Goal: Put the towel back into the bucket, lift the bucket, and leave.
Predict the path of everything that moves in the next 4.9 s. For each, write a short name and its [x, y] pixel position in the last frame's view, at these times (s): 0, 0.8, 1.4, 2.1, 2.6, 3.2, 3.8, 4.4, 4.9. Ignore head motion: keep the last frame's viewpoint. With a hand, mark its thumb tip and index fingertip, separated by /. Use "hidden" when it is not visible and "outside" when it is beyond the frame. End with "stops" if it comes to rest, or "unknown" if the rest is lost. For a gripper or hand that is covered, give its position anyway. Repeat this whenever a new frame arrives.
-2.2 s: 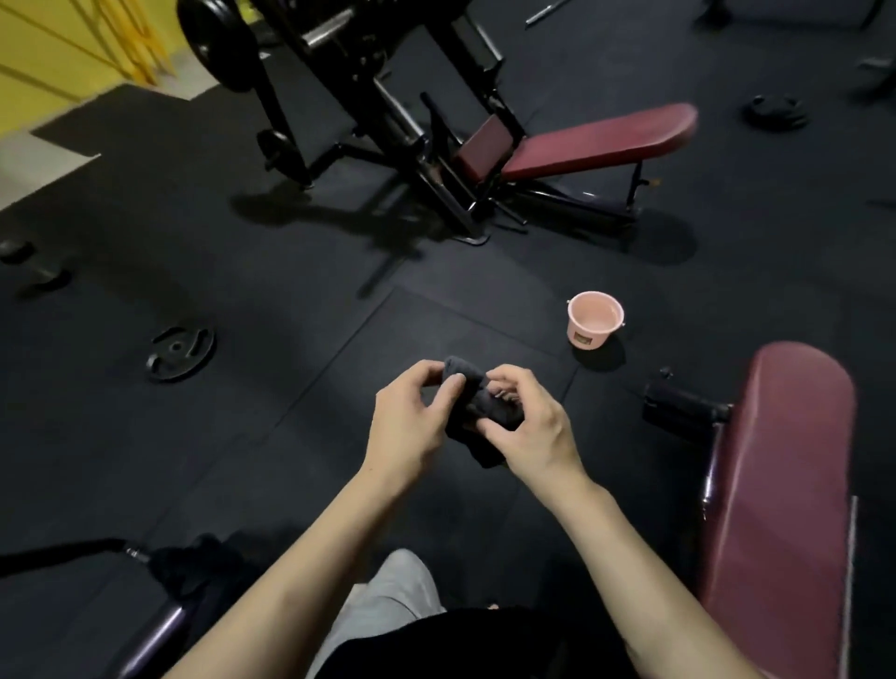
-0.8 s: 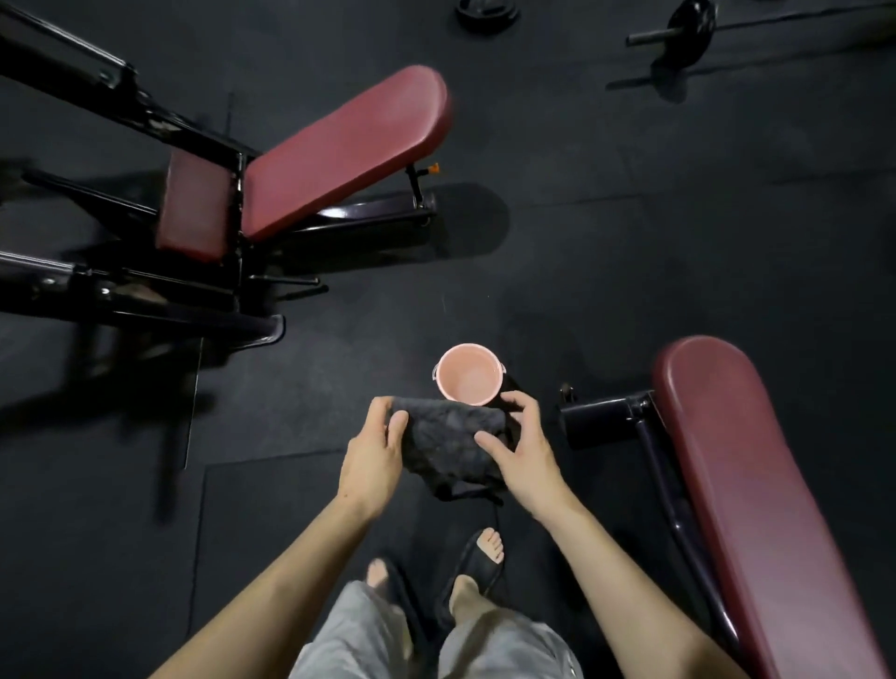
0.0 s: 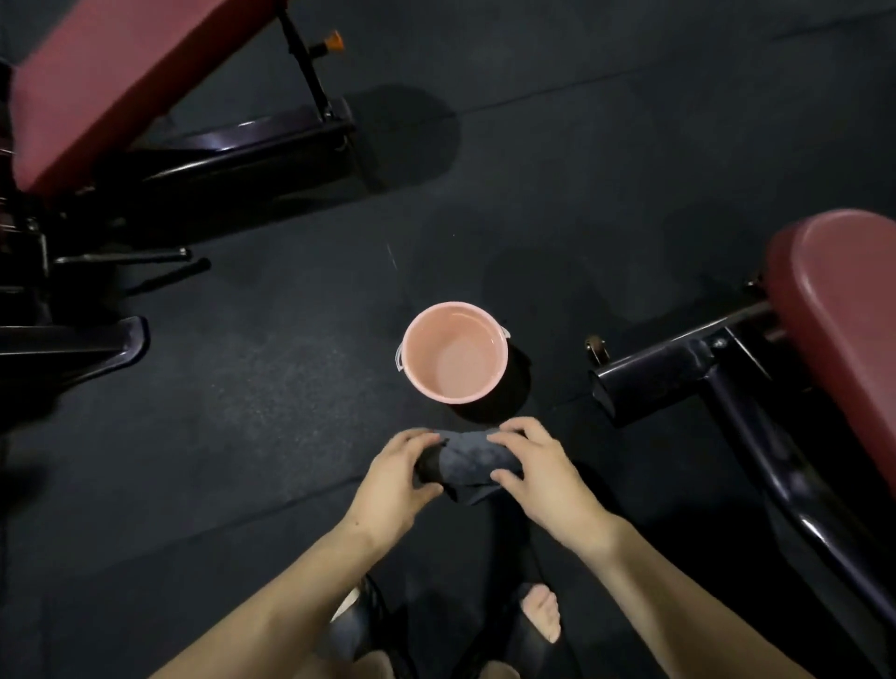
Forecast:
dark gray towel with green underside: [466, 462] [461, 400] [467, 399] [468, 403] [468, 402] [463, 402] [464, 399] [464, 399] [453, 410]
left hand: [437, 491]/[441, 440] [433, 377]/[431, 362] [445, 407]/[448, 388] [453, 414]/[459, 396] [450, 408]/[459, 393] [436, 384]/[439, 372] [403, 348]/[388, 331] [416, 351]/[410, 358] [381, 383]/[368, 365]
right hand: [495, 470]/[489, 434] [482, 382]/[479, 383] [479, 382]/[482, 375] [478, 405]/[470, 386] [476, 405]/[467, 385] [481, 381]/[478, 364] [491, 324]/[505, 304] [448, 336]/[455, 340] [454, 354]/[462, 356]

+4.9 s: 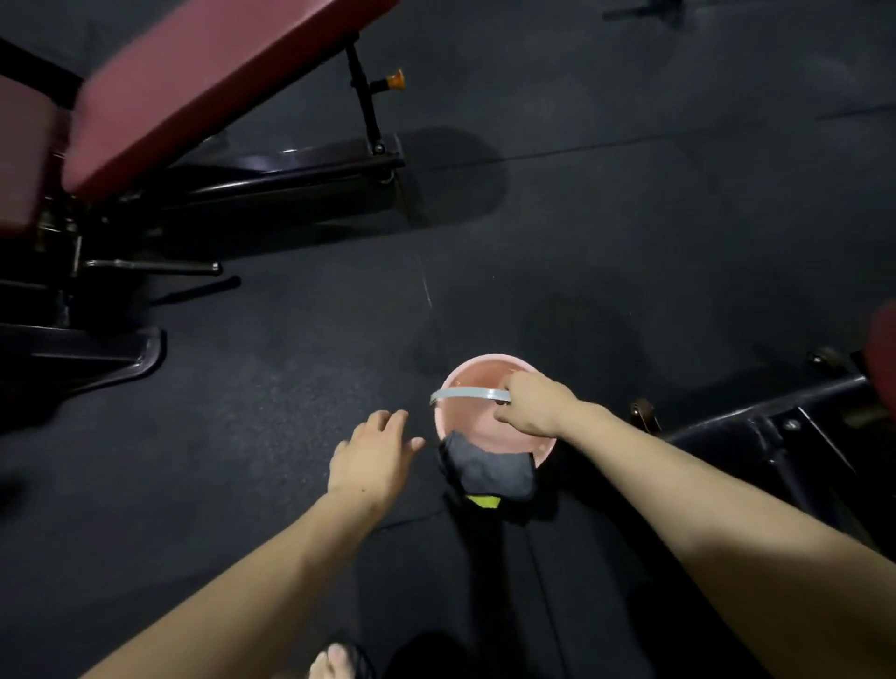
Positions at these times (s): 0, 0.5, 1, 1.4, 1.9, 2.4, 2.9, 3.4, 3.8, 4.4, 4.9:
dark gray towel with green underside: [489, 472] [441, 402] outside outside outside outside outside outside outside outside outside
pink plastic bucket with gray handle: [493, 413] [578, 301] hidden outside outside outside outside outside outside outside outside
left hand: [416, 434]/[401, 411] [297, 216]/[303, 194] unknown
right hand: [502, 409]/[510, 412] [619, 208]/[616, 252] unknown

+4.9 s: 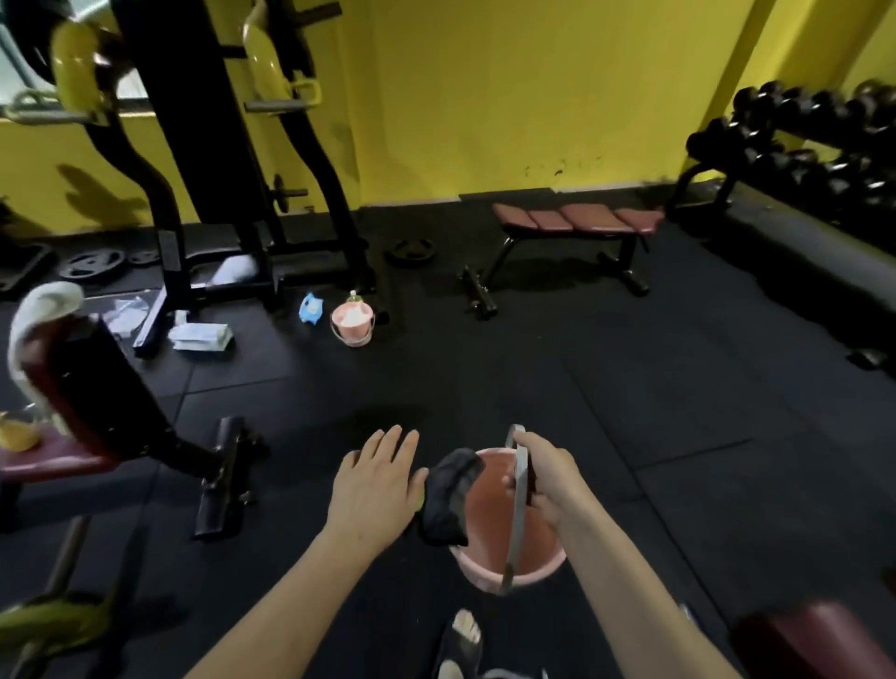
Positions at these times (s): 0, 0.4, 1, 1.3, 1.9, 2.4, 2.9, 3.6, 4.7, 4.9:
dark gray towel with green underside: [448, 497] [540, 307] [683, 186] [730, 170] [758, 130] [772, 109] [753, 101] [693, 88] [607, 110] [597, 124]
pink plastic bucket with gray handle: [504, 521] [568, 350] [696, 236] [740, 215] [768, 165] [778, 139] [757, 123] [695, 104] [613, 124] [603, 137]
left hand: [424, 466]/[412, 427] [508, 314]/[499, 296] [662, 220]/[663, 213] [701, 202]/[700, 197] [732, 160]/[729, 158] [741, 137]/[735, 135] [726, 125]/[717, 125] [676, 102]/[666, 106] [605, 123]/[598, 123] [596, 135]/[589, 135]
right hand: [511, 437]/[509, 459] [581, 305]/[573, 323] [716, 207]/[705, 225] [756, 192]/[746, 206] [784, 148]/[776, 159] [786, 122]/[779, 132] [758, 109]/[756, 117] [691, 94]/[690, 100] [614, 119]/[614, 124] [605, 133]/[605, 138]

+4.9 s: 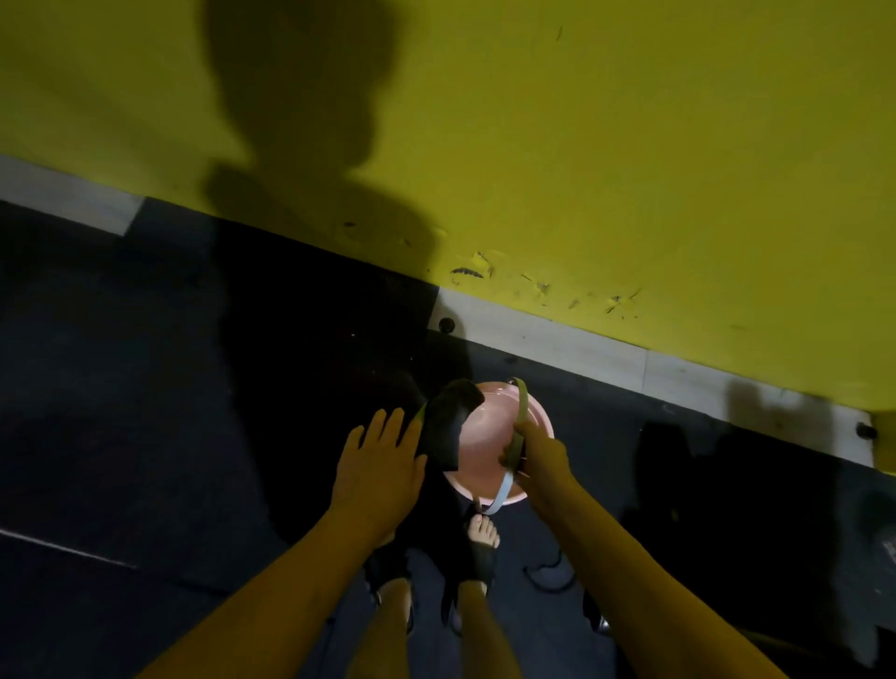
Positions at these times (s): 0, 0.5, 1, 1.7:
dark gray towel with green underside: [447, 423] [446, 389] [449, 389] [458, 396]
pink plastic bucket with gray handle: [494, 442] [480, 408] [479, 407] [487, 411]
left hand: [423, 450]/[413, 406] [437, 420]/[427, 395] [437, 414]/[428, 391] [450, 414]/[437, 387]
right hand: [517, 430]/[515, 437] [489, 388]/[496, 400] [486, 397]/[489, 401] [517, 420]/[519, 416]

